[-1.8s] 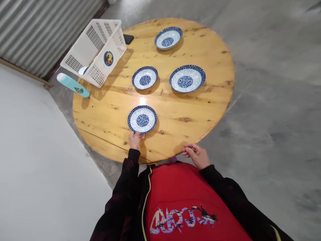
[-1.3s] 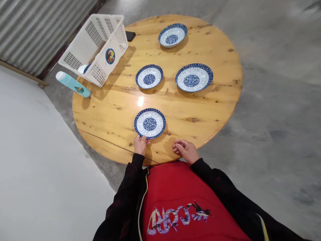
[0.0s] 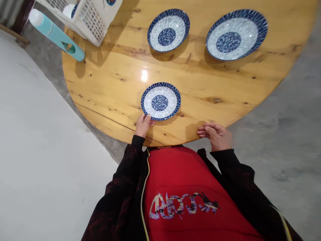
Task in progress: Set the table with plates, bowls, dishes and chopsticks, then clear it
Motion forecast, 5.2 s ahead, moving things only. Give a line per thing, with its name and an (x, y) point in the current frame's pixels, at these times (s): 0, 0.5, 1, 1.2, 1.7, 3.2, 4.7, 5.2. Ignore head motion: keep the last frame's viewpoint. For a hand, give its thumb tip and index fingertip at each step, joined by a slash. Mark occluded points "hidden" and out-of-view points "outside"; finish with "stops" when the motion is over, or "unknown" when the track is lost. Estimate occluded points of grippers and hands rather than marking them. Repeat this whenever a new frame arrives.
blue and white patterned plate: (168, 31) (168, 31) (168, 31) (168, 31) (168, 31) (157, 55) (104, 86) (99, 86)
left hand: (152, 113)/(151, 117) (144, 111)/(144, 116) (147, 107)/(146, 110) (148, 107)/(148, 110) (138, 110)/(140, 116) (133, 113)/(138, 117) (98, 93)/(99, 96) (93, 93)/(94, 98)
right hand: (203, 126)/(204, 126) (186, 123)/(187, 124) (169, 109)/(170, 110) (170, 109)/(172, 110) (188, 115)/(187, 118) (171, 56)/(166, 61) (115, 93)/(116, 93) (110, 92)/(112, 94)

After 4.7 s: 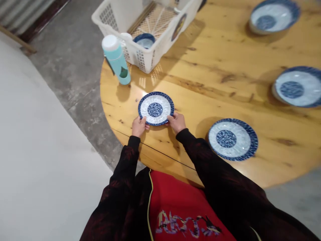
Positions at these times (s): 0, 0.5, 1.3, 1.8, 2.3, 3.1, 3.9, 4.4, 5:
blue and white patterned plate: (156, 109) (151, 109) (148, 109) (149, 111) (148, 109) (149, 108) (148, 108) stops
left hand: (147, 116)/(146, 120) (142, 116)/(140, 121) (139, 115)/(137, 120) (136, 127)/(137, 131) (141, 117)/(140, 121) (141, 116)/(141, 117) (140, 117)/(140, 118) (134, 122)/(134, 125) (215, 183)/(212, 182)
right hand: (167, 117)/(167, 117) (161, 116)/(162, 119) (157, 118)/(158, 119) (169, 140)/(169, 138) (174, 157)/(172, 155) (174, 155)/(172, 153) (172, 155)/(171, 153) (173, 155)/(170, 153) (278, 213)/(254, 198)

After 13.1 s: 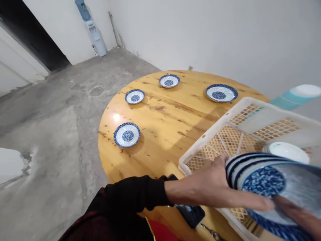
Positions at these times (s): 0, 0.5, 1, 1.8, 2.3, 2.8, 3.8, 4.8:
stack of blue and white bowls: (221, 173) (105, 205) (88, 180) (113, 134) (133, 112) (155, 106) (159, 104) (159, 104)
blue and white bowl: hidden hidden hidden hidden hidden hidden (163, 104) (143, 119)

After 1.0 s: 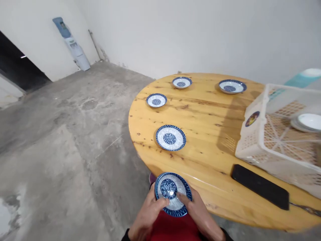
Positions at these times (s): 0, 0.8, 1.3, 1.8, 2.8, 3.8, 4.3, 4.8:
stack of blue and white bowls: (173, 194) (175, 134) (181, 110) (187, 104) (189, 102) stops
blue and white bowl: hidden hidden hidden hidden (190, 100) (187, 115) (175, 138) (175, 138)
left hand: (169, 201)/(167, 184) (172, 131)/(172, 130) (177, 111)/(175, 112) (183, 104)/(182, 106) (185, 94)/(182, 96) (178, 107)/(182, 107) (170, 126)/(172, 130) (171, 123)/(170, 127)
right hand: (176, 192)/(172, 182) (177, 135)/(177, 134) unknown

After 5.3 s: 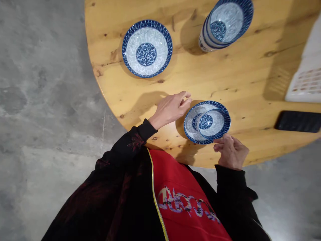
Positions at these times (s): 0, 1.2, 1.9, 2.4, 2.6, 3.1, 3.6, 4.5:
blue and white bowl: (211, 122) (211, 123) (210, 122) (211, 123) (211, 122) (204, 122) stops
left hand: (189, 100)/(190, 101) (180, 102)/(181, 102) (171, 125)/(173, 121) (157, 148)/(158, 140) (153, 150)/(155, 143) (138, 156)/(141, 150) (140, 161)/(143, 155) (71, 128)/(79, 123)
right hand: (225, 134)/(219, 139) (212, 135)/(211, 139) (217, 147)/(213, 146) (214, 128)/(215, 134) (213, 128)/(216, 133) (205, 150)/(204, 145) (164, 163)/(163, 156) (100, 136)/(105, 132)

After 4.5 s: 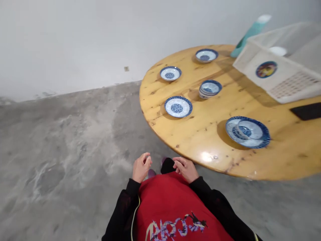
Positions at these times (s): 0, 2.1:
blue and white bowl: (211, 87) (215, 79)
left hand: (149, 158)/(151, 155) (159, 97)/(161, 100)
right hand: (174, 161)/(172, 161) (221, 87)/(219, 90)

